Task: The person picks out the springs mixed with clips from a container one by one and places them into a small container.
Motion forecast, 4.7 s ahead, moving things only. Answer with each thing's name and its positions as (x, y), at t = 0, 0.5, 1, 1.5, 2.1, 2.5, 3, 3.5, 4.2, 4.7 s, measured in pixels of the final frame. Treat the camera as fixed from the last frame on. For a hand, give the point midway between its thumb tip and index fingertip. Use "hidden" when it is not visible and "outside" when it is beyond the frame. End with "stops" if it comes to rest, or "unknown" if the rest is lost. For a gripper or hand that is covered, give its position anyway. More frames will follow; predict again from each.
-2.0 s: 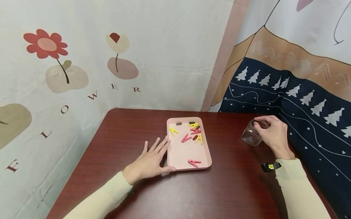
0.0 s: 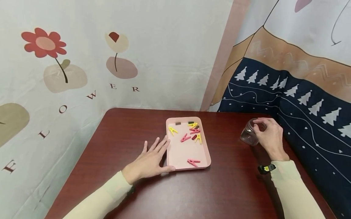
right hand: (251, 123) (251, 123) (249, 123) (236, 123) (215, 124) (205, 126) (196, 129) (188, 135) stops

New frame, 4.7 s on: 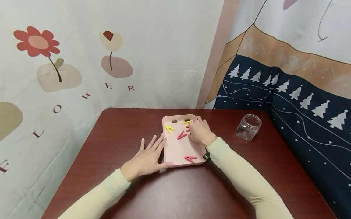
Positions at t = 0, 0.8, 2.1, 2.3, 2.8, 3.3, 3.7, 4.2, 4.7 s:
red spring: hidden hidden hidden (193, 130) (200, 130) (209, 129) (216, 127) (223, 122) (231, 120)
right hand: (185, 134) (185, 134) (187, 134) (188, 133) (196, 133) (204, 132) (212, 129) (220, 124) (228, 121)

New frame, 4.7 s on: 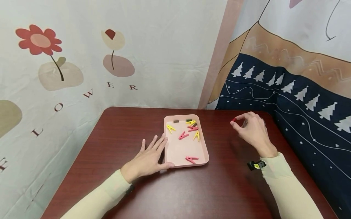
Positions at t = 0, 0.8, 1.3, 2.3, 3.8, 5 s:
red spring: (234, 120) (250, 116) (254, 118) hidden hidden hidden
right hand: (230, 122) (247, 118) (250, 119) (250, 118) (245, 118) (192, 118)

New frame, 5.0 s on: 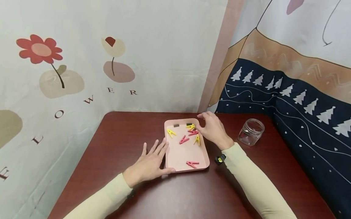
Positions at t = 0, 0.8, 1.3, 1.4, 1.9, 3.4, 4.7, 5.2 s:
brown spring: (176, 125) (176, 125) hidden hidden hidden (186, 124) (213, 122) (228, 119)
right hand: (192, 122) (174, 127) (171, 127) (171, 126) (173, 128) (181, 126) (210, 123) (226, 121)

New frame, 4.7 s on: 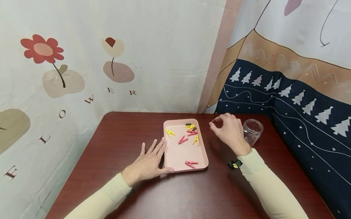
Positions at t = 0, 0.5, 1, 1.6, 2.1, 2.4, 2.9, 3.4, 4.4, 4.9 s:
brown spring: (212, 122) (227, 120) (243, 118) (252, 122) hidden hidden hidden hidden hidden hidden
right hand: (209, 123) (225, 121) (241, 119) (249, 123) (248, 124) (249, 123) (249, 123) (249, 122) (232, 120) (213, 122)

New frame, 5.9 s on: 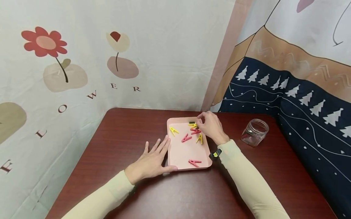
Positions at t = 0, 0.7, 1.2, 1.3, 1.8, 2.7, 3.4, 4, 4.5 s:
right hand: (193, 121) (193, 127) (192, 128) (192, 128) (193, 126) (194, 132) (193, 132) (193, 130) (195, 129)

